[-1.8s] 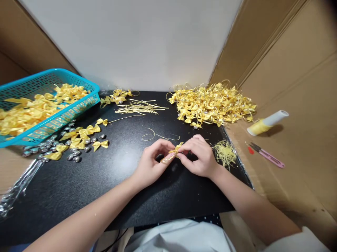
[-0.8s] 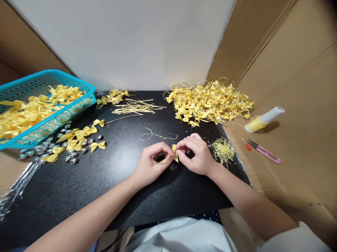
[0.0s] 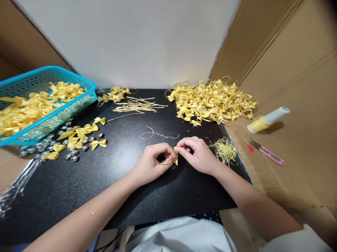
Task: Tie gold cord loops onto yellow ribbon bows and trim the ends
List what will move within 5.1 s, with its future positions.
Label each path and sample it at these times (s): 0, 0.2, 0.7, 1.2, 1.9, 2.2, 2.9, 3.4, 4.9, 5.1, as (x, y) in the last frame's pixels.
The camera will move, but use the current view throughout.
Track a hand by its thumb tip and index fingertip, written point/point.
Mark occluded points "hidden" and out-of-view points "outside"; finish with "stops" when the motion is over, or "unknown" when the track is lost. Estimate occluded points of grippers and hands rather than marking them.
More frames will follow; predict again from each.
yellow ribbon bow with gold cord loop: (175, 155) (176, 154) (175, 157) (175, 156) (180, 155) (191, 161) (229, 161) stops
pink thread snips: (266, 152) (266, 152) (266, 152) (266, 152) (266, 152) (267, 151) (277, 165) (271, 160) (261, 160) (261, 160)
left hand: (173, 158)/(174, 162) (175, 158)/(174, 161) (177, 157)/(174, 155) (177, 156)/(169, 154) (181, 158)/(184, 155) (193, 164)/(196, 158) (232, 164)/(232, 155) (236, 162)/(233, 154) (232, 162)/(228, 163) (232, 162)/(229, 163)
right hand: (177, 148)/(178, 153) (180, 145)/(180, 150) (177, 150)/(178, 154) (175, 154)/(175, 152) (242, 142)/(242, 140) (261, 153)/(260, 150) (247, 167)/(246, 163) (249, 165)/(246, 161) (247, 162)/(243, 163) (248, 162)/(244, 163)

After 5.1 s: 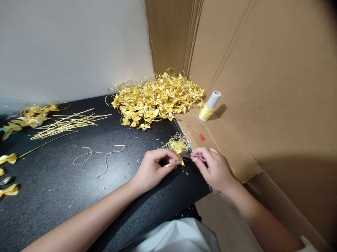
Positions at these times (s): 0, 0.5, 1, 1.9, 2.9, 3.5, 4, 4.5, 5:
yellow ribbon bow with gold cord loop: (180, 160) (181, 161) (179, 160) (105, 175) (103, 172) (107, 172) (103, 172) (96, 171) (100, 171)
pink thread snips: (196, 156) (196, 156) (206, 145) (217, 147) stops
left hand: (180, 163)/(179, 164) (180, 163)/(179, 165) (179, 163)/(177, 164) (102, 178)/(100, 171) (97, 175)/(100, 174) (103, 175)/(106, 173) (101, 175)/(104, 174) (95, 175)/(95, 172) (101, 175)/(104, 173)
right hand: (195, 157)/(194, 159) (195, 157)/(193, 158) (205, 146)/(204, 143) (106, 164)/(117, 172) (104, 165)/(118, 175) (103, 167)/(118, 176) (103, 174)/(113, 178) (103, 175)/(112, 181) (109, 173)/(111, 179)

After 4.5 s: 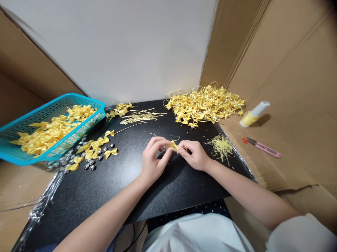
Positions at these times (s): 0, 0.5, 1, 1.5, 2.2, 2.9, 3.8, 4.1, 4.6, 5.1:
yellow ribbon bow with gold cord loop: (172, 146) (173, 147) (175, 149) (181, 137) hidden hidden hidden hidden hidden hidden
short gold cord: (172, 139) (172, 139) (172, 139) (167, 144) (157, 139) (167, 135) (169, 141) stops
left hand: (172, 148)/(172, 146) (174, 149)/(175, 148) (175, 151)/(176, 151) (164, 139)/(165, 139) (151, 133)/(153, 134) (162, 136)/(162, 145) (170, 143)/(170, 145) (168, 142)/(169, 144) (161, 137)/(165, 138) (172, 147)/(170, 147)
right hand: (177, 148)/(180, 156) (178, 150)/(178, 154) (178, 150)/(179, 155) (185, 134)/(189, 141) (161, 158)/(163, 158) (174, 132)/(175, 135) (173, 134)/(174, 138) (170, 146)/(163, 135) (167, 144)/(166, 147) (168, 143)/(170, 147)

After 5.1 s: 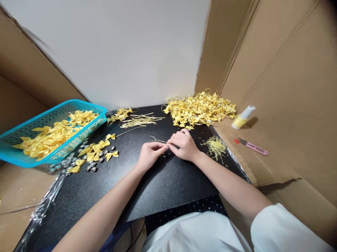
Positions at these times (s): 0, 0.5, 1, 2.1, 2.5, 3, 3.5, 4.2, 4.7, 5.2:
left hand: (170, 148)/(169, 148) (165, 144)/(166, 147) (164, 146)/(164, 150) (165, 145)/(163, 151) (167, 144)/(165, 151) (163, 141)/(158, 151) (161, 140)/(156, 150) (165, 143)/(163, 151) stops

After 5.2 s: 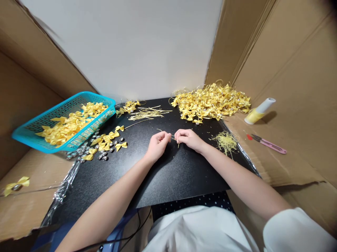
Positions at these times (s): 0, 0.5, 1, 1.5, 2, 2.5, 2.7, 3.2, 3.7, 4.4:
short gold cord: (173, 138) (173, 137) (172, 137) (173, 137) (176, 139) (175, 138) (174, 137) (174, 138) (177, 139) (197, 144)
left hand: (172, 134)/(168, 143) (171, 133)/(166, 143) (169, 133)/(164, 141) (169, 134)/(171, 130) (176, 139)/(175, 142) (174, 136)/(172, 143) (174, 136)/(172, 143) (175, 136)/(171, 143) (177, 137)/(169, 144) (198, 144)/(193, 152)
right hand: (177, 140)/(179, 143) (178, 141)/(180, 144) (178, 140)/(182, 144) (177, 140)/(180, 144) (178, 140)/(178, 142) (177, 141)/(176, 140) (177, 139)/(177, 142) (176, 144)/(176, 140) (180, 138)/(182, 141) (262, 144)/(262, 143)

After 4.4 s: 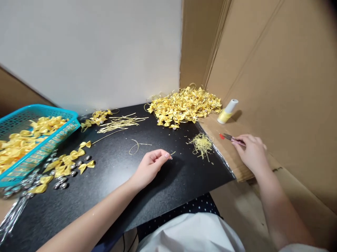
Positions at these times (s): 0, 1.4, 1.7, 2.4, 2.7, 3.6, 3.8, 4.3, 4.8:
pink thread snips: (236, 140) (220, 149) (220, 149) (219, 149) (218, 150) (220, 149) (232, 141) (235, 144) (235, 144)
short gold cord: (172, 153) (203, 144) (203, 144) (204, 145) (205, 145) (205, 144) (203, 145) (182, 153) (157, 155)
left hand: (172, 153)/(170, 162) (206, 140)/(201, 148) (206, 140)/(202, 149) (207, 142)/(202, 150) (208, 142)/(204, 151) (208, 142)/(204, 150) (206, 140)/(202, 148) (179, 151)/(178, 159) (167, 199)/(168, 206)
right hand: (234, 142)/(234, 140) (217, 149)/(209, 152) (216, 149)/(209, 153) (217, 148)/(212, 156) (215, 149)/(212, 156) (216, 148)/(212, 153) (230, 141)/(227, 141) (174, 162)/(166, 171) (144, 161)/(145, 166)

